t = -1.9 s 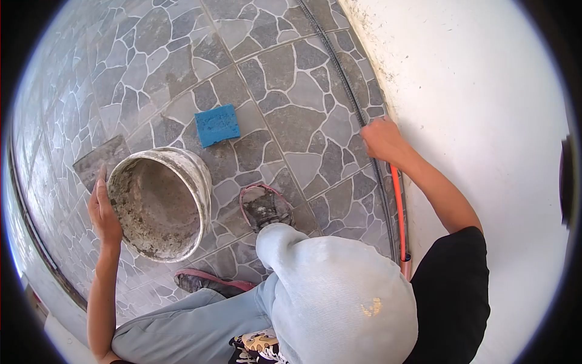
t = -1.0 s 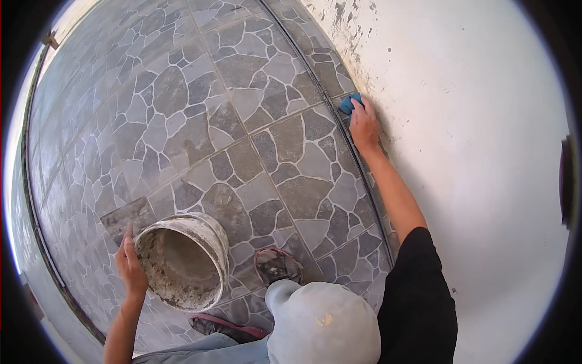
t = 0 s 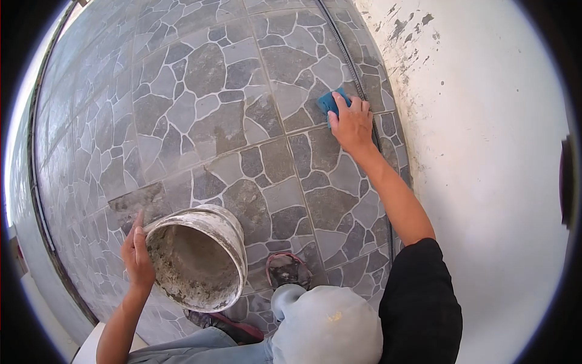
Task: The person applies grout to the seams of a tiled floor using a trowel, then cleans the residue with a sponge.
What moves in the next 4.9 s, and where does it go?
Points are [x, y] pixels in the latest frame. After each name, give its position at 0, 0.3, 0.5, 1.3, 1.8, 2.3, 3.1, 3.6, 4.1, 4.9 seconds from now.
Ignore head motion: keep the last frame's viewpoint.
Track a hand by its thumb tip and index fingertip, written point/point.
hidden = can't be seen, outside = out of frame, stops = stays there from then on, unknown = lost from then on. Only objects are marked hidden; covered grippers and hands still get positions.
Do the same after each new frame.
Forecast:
white grout bucket: [195, 258] [196, 260] [196, 260] [120, 260] [107, 269] [103, 263] [114, 266] [110, 268] [104, 263] [102, 263]
flat metal trowel: [137, 206] [137, 206] [137, 208] [75, 256] [78, 281] [72, 265] hidden hidden hidden [72, 265]
blue sponge: [333, 102] [298, 87] [350, 111] [196, 178] [302, 167] [200, 232] [196, 293] [186, 289] [195, 294] [129, 180]
left hand: [137, 229]/[140, 211] [137, 228]/[139, 211] [139, 230]/[140, 212] [93, 265]/[99, 263] [89, 282]/[94, 279] [83, 269]/[87, 266] [83, 267]/[84, 263] [85, 274]/[87, 270] [85, 271]/[86, 268] [83, 269]/[86, 265]
right hand: [344, 99]/[345, 86] [300, 106]/[303, 88] [344, 120]/[352, 106] [201, 194]/[199, 180] [286, 183]/[299, 170] [190, 252]/[177, 227] [195, 289]/[189, 289] [183, 285]/[178, 286] [189, 289]/[183, 290] [132, 191]/[126, 185]

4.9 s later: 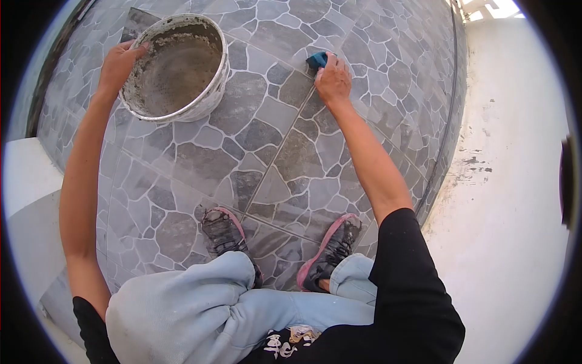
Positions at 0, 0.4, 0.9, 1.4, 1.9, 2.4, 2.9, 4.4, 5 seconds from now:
white grout bucket: [175, 68] [175, 68] [175, 69] [175, 69] [176, 70] [176, 69] [175, 69] [173, 77] [170, 79]
blue sponge: [317, 62] [320, 81] [317, 87] [329, 63] [325, 70] [320, 79] [330, 62] [272, 49] [321, 75]
right hand: [319, 72]/[318, 62] [323, 92]/[320, 81] [323, 88]/[318, 81] [330, 74]/[327, 65] [326, 78]/[323, 71] [324, 83]/[321, 75] [328, 73]/[327, 66] [281, 60]/[279, 58] [326, 81]/[322, 76]

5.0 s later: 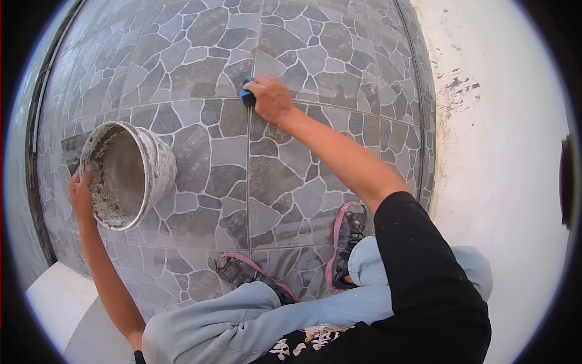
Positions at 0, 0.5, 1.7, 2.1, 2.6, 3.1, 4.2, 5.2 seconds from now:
flat metal trowel: [73, 151] [72, 151] [72, 151] [71, 151] [71, 151] [73, 152] [72, 153] [161, 270]
blue sponge: [247, 92] [355, 106] [296, 100] [301, 113] [279, 124] [380, 103] [245, 123] [223, 223]
right hand: [255, 95]/[249, 92] [353, 109]/[349, 105] [310, 101]/[304, 91] [314, 126]/[315, 110] [297, 134]/[289, 120] [372, 110]/[380, 106] [269, 122]/[253, 112] unknown

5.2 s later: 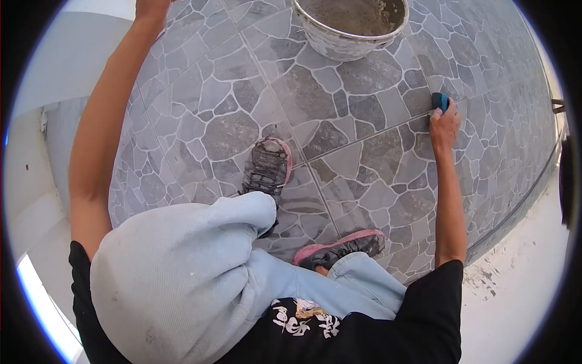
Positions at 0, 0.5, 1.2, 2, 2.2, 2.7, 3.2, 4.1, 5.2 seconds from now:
flat metal trowel: [251, 76] [221, 154] [228, 143] [227, 144] [224, 149] [222, 141] stops
blue sponge: [340, 127] [285, 138] [239, 64] [210, 21] [241, 110] [219, 10] [225, 21] [248, 54] [216, 49]

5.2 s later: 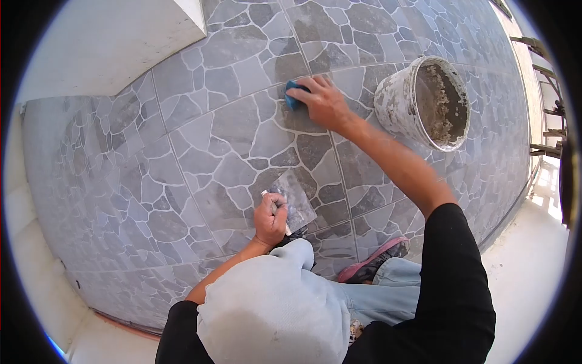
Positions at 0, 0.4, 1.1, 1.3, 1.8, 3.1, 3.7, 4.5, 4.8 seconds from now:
flat metal trowel: [292, 201] [286, 204] [286, 205] [287, 206] [288, 204] [288, 202] [287, 202] [238, 139] [376, 105]
blue sponge: [295, 95] [308, 152] hidden hidden hidden [344, 202] [360, 232] [362, 237] [471, 215]
left hand: [283, 206]/[282, 202] [277, 208]/[275, 209] [279, 208]/[278, 201] [278, 209]/[278, 202] [279, 207]/[279, 201] [278, 206]/[278, 202] [277, 206]/[277, 205] [224, 146]/[231, 140] [395, 82]/[372, 88]
right hand: [308, 101]/[294, 94] [324, 155]/[308, 152] [412, 102]/[406, 76] [409, 103]/[405, 75] [440, 98]/[435, 85] [355, 197]/[344, 186] [371, 230]/[358, 226] [372, 244]/[363, 238] [468, 222]/[474, 201]

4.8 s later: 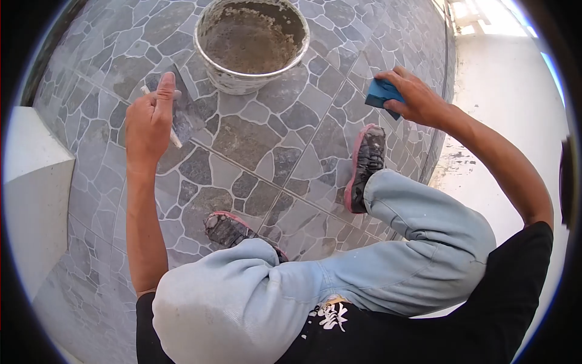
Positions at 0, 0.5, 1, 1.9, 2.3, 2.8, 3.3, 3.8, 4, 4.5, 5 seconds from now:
white grout bucket: [252, 44] [235, 44] [156, 86] [125, 181] [127, 181] [128, 182] [126, 182] [130, 181] [125, 184] stops
flat metal trowel: [178, 106] [223, 91] [183, 156] [164, 230] stops
blue sponge: [384, 96] [296, 93] [265, 130] [234, 43] [211, 0] [175, 14] outside [209, 21] outside [193, 43] [161, 84]
left hand: [165, 78]/[171, 93] [214, 57]/[207, 79] [140, 143]/[154, 157] [133, 233]/[143, 236] [133, 232]/[147, 238] stops
right hand: [387, 104]/[375, 80] [312, 97]/[303, 93] [281, 121]/[269, 124] [250, 50]/[239, 41] [210, 17]/[205, 14] [179, 25]/[177, 22] outside [217, 22]/[210, 20] outside [201, 46]/[189, 48] [170, 86]/[168, 88]

